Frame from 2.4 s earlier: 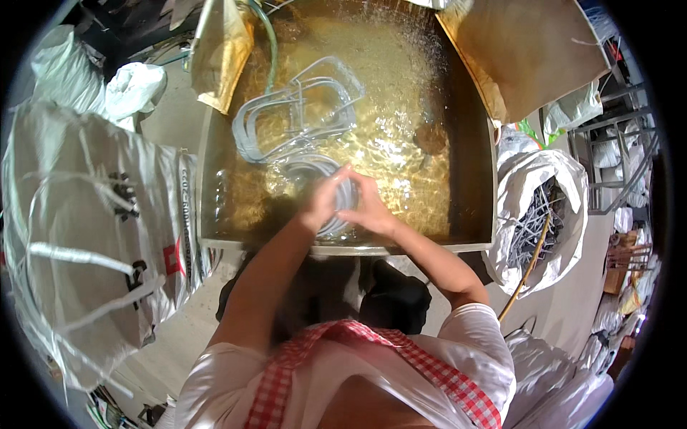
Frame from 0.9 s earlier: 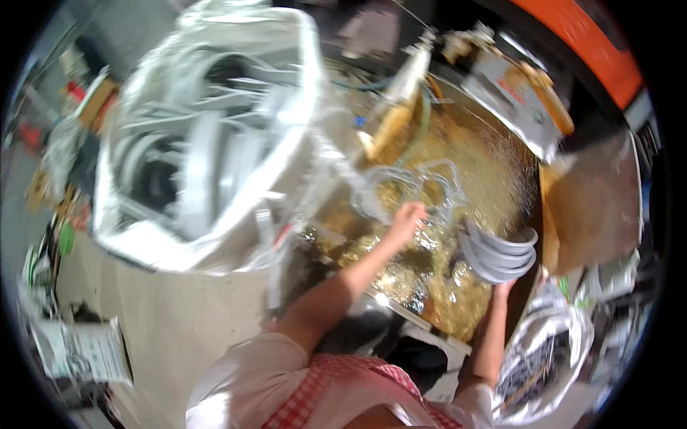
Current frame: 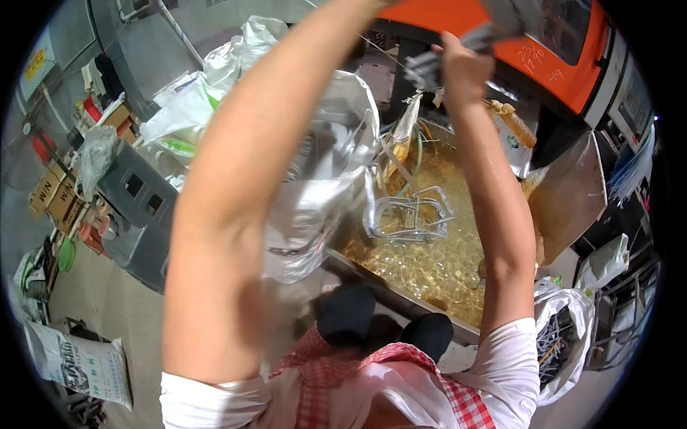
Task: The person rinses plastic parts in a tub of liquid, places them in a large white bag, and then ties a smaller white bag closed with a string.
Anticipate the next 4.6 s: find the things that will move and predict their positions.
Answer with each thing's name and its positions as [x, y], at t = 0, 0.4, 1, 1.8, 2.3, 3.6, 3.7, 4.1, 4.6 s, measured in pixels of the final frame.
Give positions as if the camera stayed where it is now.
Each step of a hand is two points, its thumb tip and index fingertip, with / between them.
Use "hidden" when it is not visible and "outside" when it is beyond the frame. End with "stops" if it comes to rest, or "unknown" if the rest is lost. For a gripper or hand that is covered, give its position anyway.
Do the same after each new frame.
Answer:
stack of curved gray plastic handles: [483, 32] [273, 22] [335, 120] [321, 98] [321, 98] [320, 108] [320, 109] [316, 136] [297, 125]
white woven sack of gray handles: [311, 182] [311, 182] [295, 164] [287, 172] [287, 172] [299, 180] [305, 181] [305, 201] [283, 185]
left hand: outside outside [326, 90]/[323, 86] [338, 118]/[330, 75] [284, 134]/[308, 102] [292, 144]/[296, 114] [278, 118]/[274, 92] [250, 142]/[243, 154] [238, 140]/[238, 150]
right hand: [439, 32]/[448, 38] [312, 99]/[330, 39] [371, 75]/[375, 87] [425, 194]/[425, 184] [475, 345]/[482, 336] [361, 162]/[370, 163] [354, 172]/[368, 166] [367, 161]/[364, 178] [341, 142]/[339, 156]

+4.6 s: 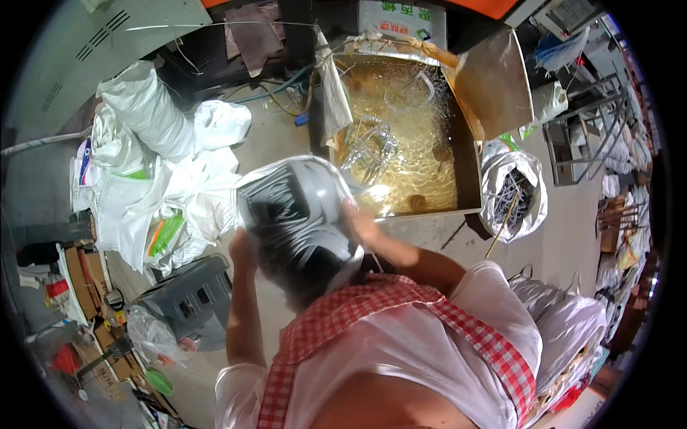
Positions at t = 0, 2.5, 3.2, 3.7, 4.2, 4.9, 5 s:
white woven sack of gray handles: [298, 225] hidden [307, 209] stops
left hand: [247, 230]/[247, 230] [531, 229]/[533, 225] [514, 219]/[510, 210] [482, 196]/[478, 195] [463, 174]/[460, 170] [431, 183]/[430, 180] [432, 184]/[431, 181]

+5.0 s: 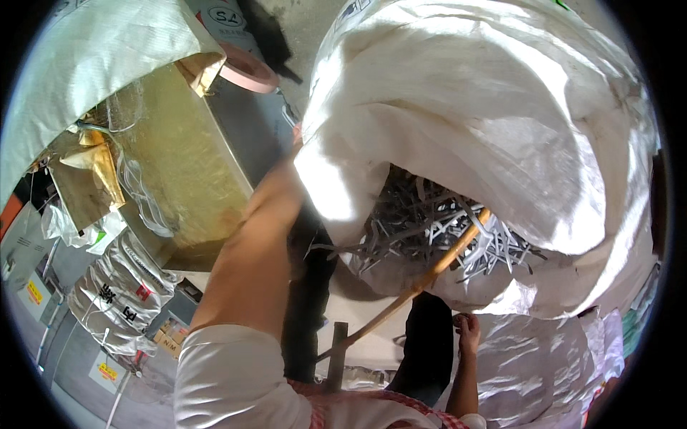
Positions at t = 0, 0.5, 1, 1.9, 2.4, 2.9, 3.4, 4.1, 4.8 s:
white sack of gray plastic scraps: [467, 172] [467, 172] [478, 173] [564, 132] [482, 119] [480, 115] [465, 102] [465, 102] hidden
small gray plastic scrap: [288, 109] [289, 160] hidden hidden hidden hidden hidden hidden hidden
left hand: [302, 134]/[302, 127] [241, 227]/[255, 200] [341, 205]/[289, 177] [119, 64]/[144, 65] [178, 132]/[167, 127] [269, 281]/[273, 249] [243, 312]/[239, 288] [502, 366]/[507, 323] unknown
right hand: [463, 316]/[463, 312] [484, 308]/[512, 298] [493, 280]/[513, 271] unknown

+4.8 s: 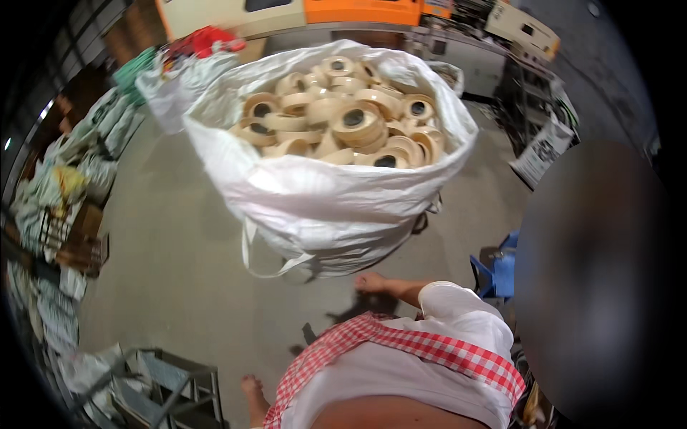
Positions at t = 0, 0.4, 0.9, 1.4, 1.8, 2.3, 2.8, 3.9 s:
large white bulk bag of beige rings: [331, 156] [331, 156] [329, 162] [343, 145] [343, 145] [343, 145] [341, 147] [296, 136]
beige plastic ring with black center: [356, 120] [356, 120] [356, 120] [356, 120] [352, 126] [293, 186] [283, 195] [283, 195]
left hand: [252, 370]/[251, 369] [310, 233]/[296, 199] [332, 270]/[322, 271] [336, 240]/[330, 232] [274, 300]/[249, 288] [274, 206]/[247, 190] [250, 229]/[238, 203] [265, 223]/[257, 204]
right hand: [360, 288]/[361, 287] [464, 212]/[466, 214] [438, 194]/[432, 189] [414, 126]/[415, 124] [370, 115]/[375, 120] [323, 179]/[313, 150] [304, 187]/[285, 169] [308, 99]/[311, 78]

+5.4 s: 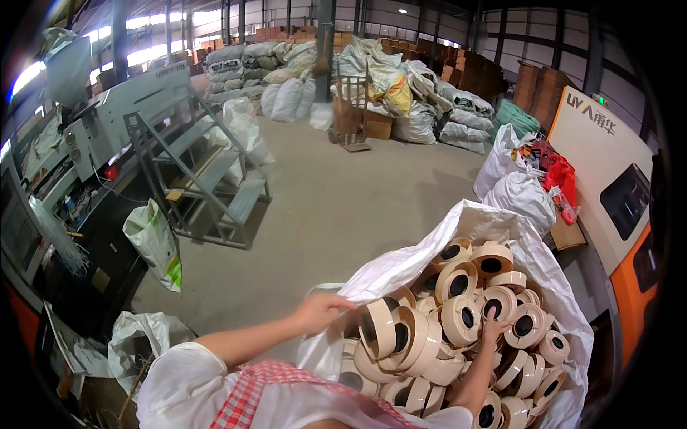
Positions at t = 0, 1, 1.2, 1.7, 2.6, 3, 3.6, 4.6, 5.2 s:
large white bulk bag of beige rings: [456, 327] [459, 339] [461, 336] [459, 333] [455, 341] [452, 345] [457, 352] [465, 364] [447, 359]
beige plastic ring with black center: [496, 306] [449, 304] [444, 296] [449, 288] [450, 288] [450, 287] [458, 290] [444, 294] hidden
left hand: [333, 311]/[349, 307] [339, 316]/[354, 310] [339, 314]/[354, 310] [337, 313]/[351, 311] [331, 313]/[345, 309] [330, 312]/[342, 309] [336, 310]/[348, 306] [328, 318]/[344, 316] [338, 407]/[358, 404]
right hand: [485, 309]/[511, 315] [454, 306]/[471, 304] [449, 296]/[460, 295] [453, 289]/[464, 287] [451, 289]/[464, 288] [451, 288]/[464, 287] [458, 302]/[474, 301] [381, 360]/[424, 343] outside

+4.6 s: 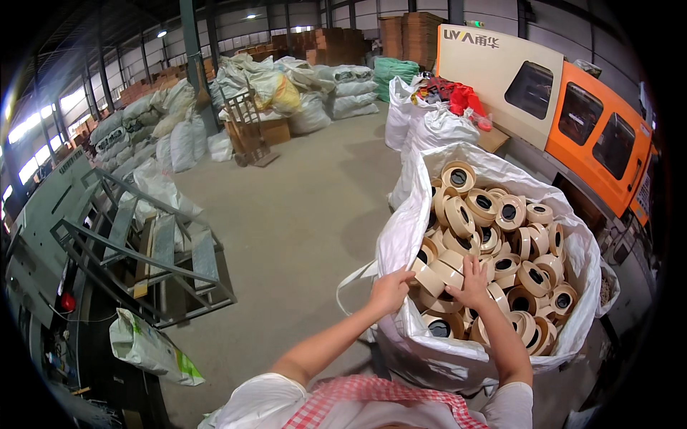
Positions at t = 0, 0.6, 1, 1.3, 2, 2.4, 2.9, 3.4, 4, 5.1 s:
large white bulk bag of beige rings: [486, 268] [469, 274] stops
left hand: [402, 285]/[410, 276] [476, 322]/[486, 307] [560, 374]/[572, 365] [579, 357]/[586, 348] [588, 354]/[590, 350] [581, 344]/[578, 339] [523, 405]/[514, 404] outside outside [304, 349]/[302, 347]
right hand: [450, 290]/[469, 257] [538, 352]/[543, 339] outside outside outside [581, 389]/[579, 391] [586, 318]/[583, 317] [587, 310]/[582, 307] [511, 305]/[501, 299] [450, 253]/[459, 252]

